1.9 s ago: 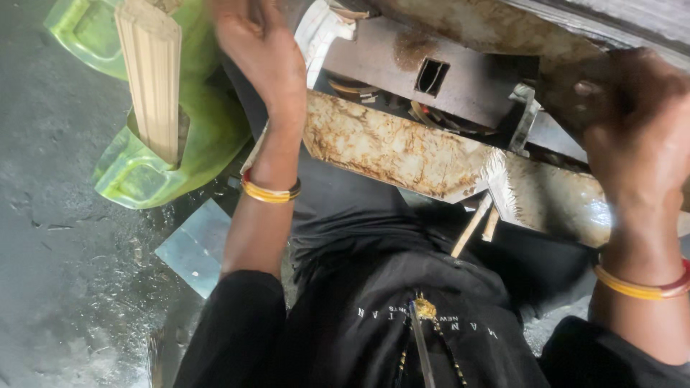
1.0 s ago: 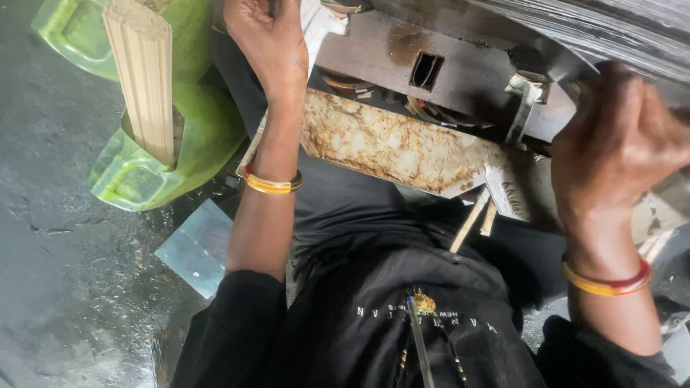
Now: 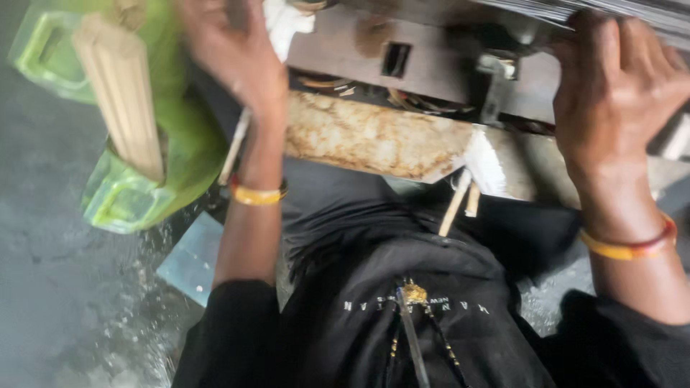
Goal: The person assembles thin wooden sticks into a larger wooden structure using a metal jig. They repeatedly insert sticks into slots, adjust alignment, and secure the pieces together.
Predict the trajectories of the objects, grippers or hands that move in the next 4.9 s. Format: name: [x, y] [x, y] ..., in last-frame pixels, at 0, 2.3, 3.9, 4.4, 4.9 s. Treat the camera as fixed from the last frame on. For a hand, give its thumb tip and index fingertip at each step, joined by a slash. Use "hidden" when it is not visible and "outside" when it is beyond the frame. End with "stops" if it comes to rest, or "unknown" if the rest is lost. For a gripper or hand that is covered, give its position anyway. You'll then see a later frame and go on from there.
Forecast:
rust-mottled notched metal strip: [444, 149] [444, 149] [446, 133] [446, 127] [448, 133]
right hand: [577, 63]/[586, 49] [667, 81]/[671, 63] outside [467, 179]/[516, 115] [477, 180]/[514, 121]

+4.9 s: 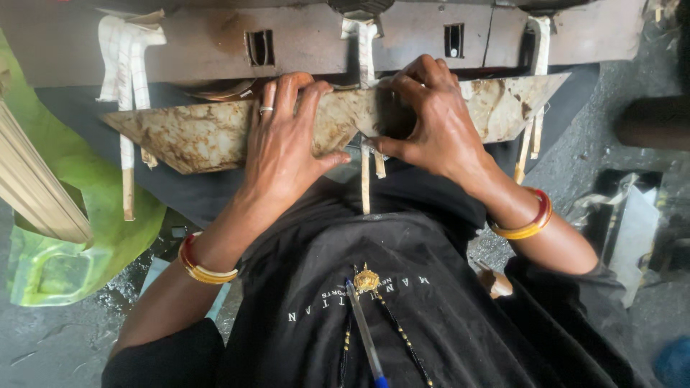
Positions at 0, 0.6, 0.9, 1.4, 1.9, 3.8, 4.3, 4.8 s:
rust-mottled notched metal strip: [350, 112] [354, 114] [353, 114] [358, 114] [416, 49] [481, 0] outside outside
left hand: [344, 159]/[324, 86] [348, 154]/[327, 86] [346, 157]/[328, 87] [330, 148]/[323, 113] [236, 123]/[214, 112] [381, 11]/[371, 2] outside outside
right hand: [378, 146]/[389, 83] [377, 151]/[395, 86] [371, 152]/[393, 89] [386, 137]/[398, 106] [654, 26]/[649, 20] unknown

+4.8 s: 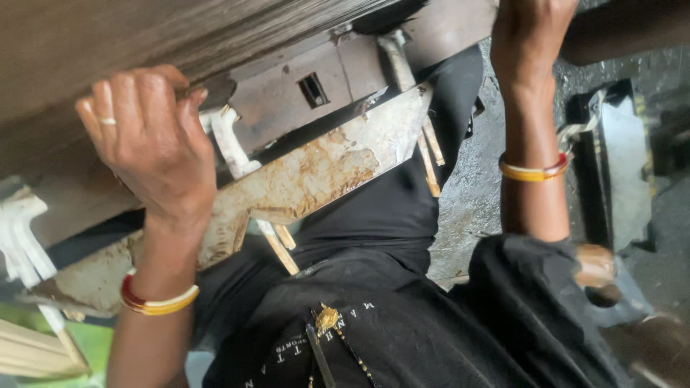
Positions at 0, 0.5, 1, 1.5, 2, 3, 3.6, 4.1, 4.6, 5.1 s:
rust-mottled notched metal strip: [307, 32] [216, 87] [217, 85] [213, 78] [196, 92] [201, 87] [202, 87] hidden hidden hidden
left hand: [196, 92]/[181, 87] [145, 109]/[140, 121] [160, 110]/[154, 125] [131, 107]/[132, 108] [48, 186]/[38, 177] [37, 183]/[28, 184] [59, 200]/[50, 189] [63, 212]/[46, 199] [62, 207]/[41, 199] [54, 208]/[52, 205]

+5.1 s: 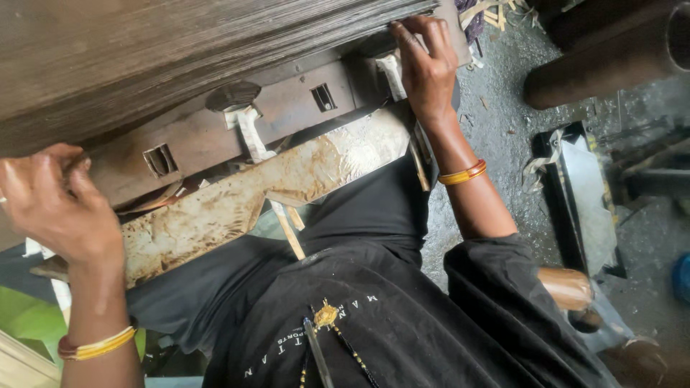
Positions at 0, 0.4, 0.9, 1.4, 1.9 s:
left hand: [80, 192]/[80, 187] [71, 207]/[81, 203] [76, 197]/[73, 186] [143, 154]/[109, 129] [245, 207]/[200, 158]
right hand: [401, 41]/[395, 25] [411, 38]/[406, 38] [420, 45]/[416, 39] [407, 7]/[414, 17] [351, 128]/[334, 87]

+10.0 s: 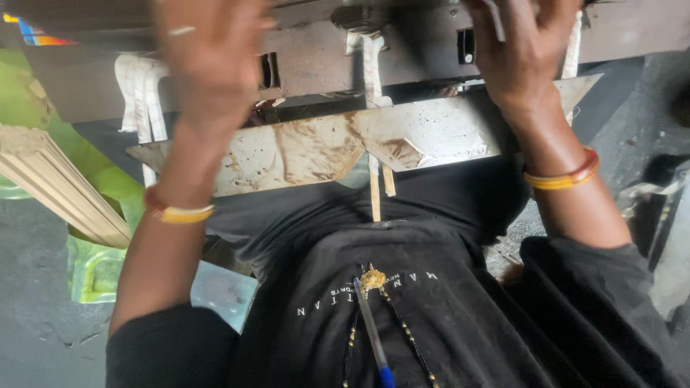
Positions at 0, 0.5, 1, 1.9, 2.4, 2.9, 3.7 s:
shiny notched metal strip with brown smears: [358, 131] [358, 131] [358, 131] [362, 129] [362, 131] [381, 132] [552, 39]
left hand: [258, 21]/[248, 9] [145, 55]/[148, 56] [169, 58]/[180, 52] [352, 174]/[323, 101] [346, 176]/[324, 106] [350, 158]/[345, 116] [327, 87]/[321, 78]
right hand: [493, 6]/outside [502, 20]/[501, 26] [523, 10]/[519, 23] [380, 169]/[400, 94] [382, 168]/[397, 96] [392, 148]/[401, 99] outside

